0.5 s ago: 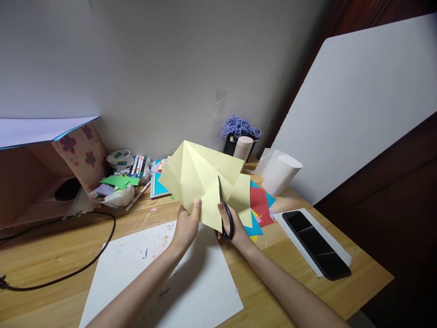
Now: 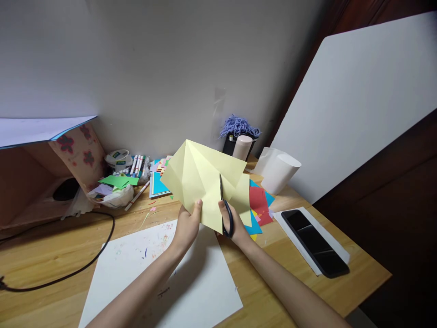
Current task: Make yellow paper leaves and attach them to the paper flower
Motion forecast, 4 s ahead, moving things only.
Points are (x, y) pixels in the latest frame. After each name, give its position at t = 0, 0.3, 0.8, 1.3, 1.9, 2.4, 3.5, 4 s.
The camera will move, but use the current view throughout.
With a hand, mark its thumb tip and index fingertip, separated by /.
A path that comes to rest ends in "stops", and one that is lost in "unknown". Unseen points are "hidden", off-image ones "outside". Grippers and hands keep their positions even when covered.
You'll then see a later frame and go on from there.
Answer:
creased yellow paper sheet: (201, 180) (201, 180) (202, 182) (194, 183) (184, 185) (183, 186) (186, 187) (187, 189)
right hand: (219, 200)/(210, 209) (218, 201)/(212, 210) (219, 200)/(214, 210) (224, 198)/(216, 211) (222, 204)/(210, 219) stops

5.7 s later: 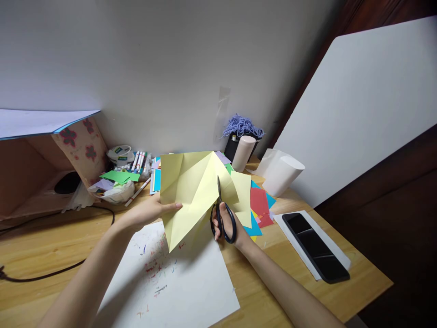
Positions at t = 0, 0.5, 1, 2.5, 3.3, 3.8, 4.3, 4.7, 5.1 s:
black-handled scissors: (222, 212) (222, 211) (221, 213) (224, 210) (227, 209) (228, 209) (230, 207) stops
left hand: (184, 204)/(184, 193) (183, 204)/(183, 195) (182, 203)/(182, 194) (186, 206)/(187, 197) (188, 208)/(190, 203) (190, 209)/(191, 203) (190, 211)/(191, 207) stops
right hand: (222, 201)/(214, 216) (219, 201)/(214, 215) (222, 202)/(213, 215) (219, 201)/(217, 213) (225, 199)/(219, 213) (225, 201)/(220, 213) (229, 198)/(220, 210) stops

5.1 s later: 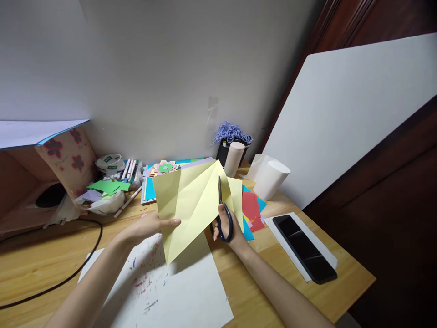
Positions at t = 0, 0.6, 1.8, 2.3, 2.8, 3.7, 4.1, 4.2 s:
creased yellow paper sheet: (186, 201) (186, 204) (187, 207) (188, 207) (188, 209) stops

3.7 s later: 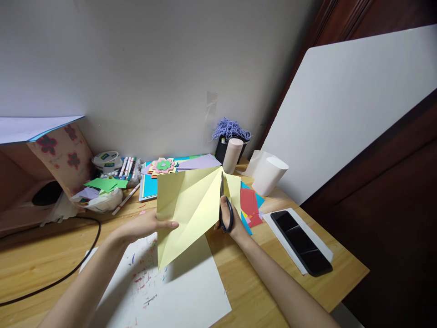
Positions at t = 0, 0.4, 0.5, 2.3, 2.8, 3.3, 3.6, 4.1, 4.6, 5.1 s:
creased yellow paper sheet: (187, 207) (188, 207) (188, 207) (190, 210) (180, 214) (161, 234) (162, 221) (179, 189) (173, 194) (146, 183)
black-handled scissors: (224, 203) (224, 203) (224, 203) hidden (230, 197) (221, 206) (219, 207) (222, 215) (206, 223) (196, 238)
left hand: (179, 224)/(182, 220) (179, 225)/(183, 219) (179, 225)/(183, 220) (179, 229)/(185, 218) (163, 230)/(174, 218) (139, 242)/(141, 241) (135, 201)/(142, 211) (186, 217)/(186, 209) (178, 221)/(180, 218) (163, 206)/(163, 211)

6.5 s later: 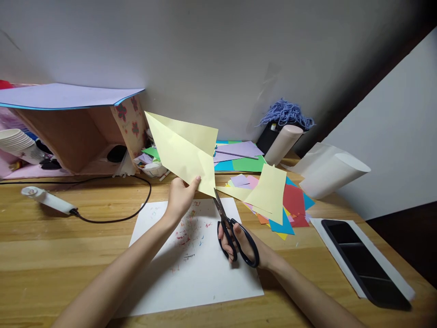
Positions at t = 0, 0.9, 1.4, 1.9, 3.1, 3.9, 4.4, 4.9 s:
creased yellow paper sheet: (186, 149) (185, 148) (186, 148) (190, 150) (196, 153) (196, 154) (200, 156) (199, 158)
left hand: (202, 176)/(200, 175) (201, 176)/(200, 177) (200, 176)/(200, 178) (203, 178)/(202, 178) (207, 181)/(206, 182) (209, 182)/(209, 183) (212, 185)/(212, 186) (211, 186)/(211, 187)
right hand: (235, 224)/(221, 238) (230, 228)/(225, 239) (228, 228)/(226, 238) (235, 226)/(224, 240) (234, 224)/(224, 237) stops

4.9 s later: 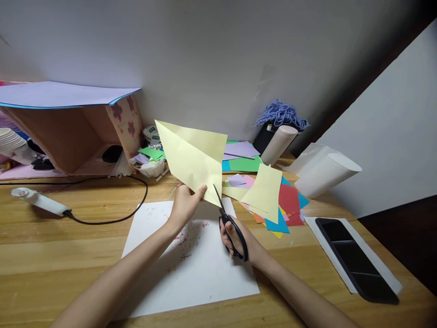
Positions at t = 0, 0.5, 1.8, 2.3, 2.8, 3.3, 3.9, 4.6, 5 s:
creased yellow paper sheet: (195, 158) (200, 161) (201, 163) (205, 165) (204, 165) (207, 167) (211, 169) stops
left hand: (208, 186)/(208, 187) (211, 187)/(211, 189) (214, 189)/(214, 189) (216, 191)/(216, 192) (216, 191)/(215, 191) (219, 194)/(219, 194) (222, 196)/(220, 195) (221, 197)/(220, 196) (223, 199)/(221, 199)
right hand: (227, 223)/(223, 233) (228, 222)/(222, 232) (227, 219)/(222, 230) (228, 214)/(220, 226) (224, 214)/(220, 226) (227, 213)/(222, 226) (231, 212)/(221, 225) (229, 212)/(221, 224) (232, 211)/(224, 227)

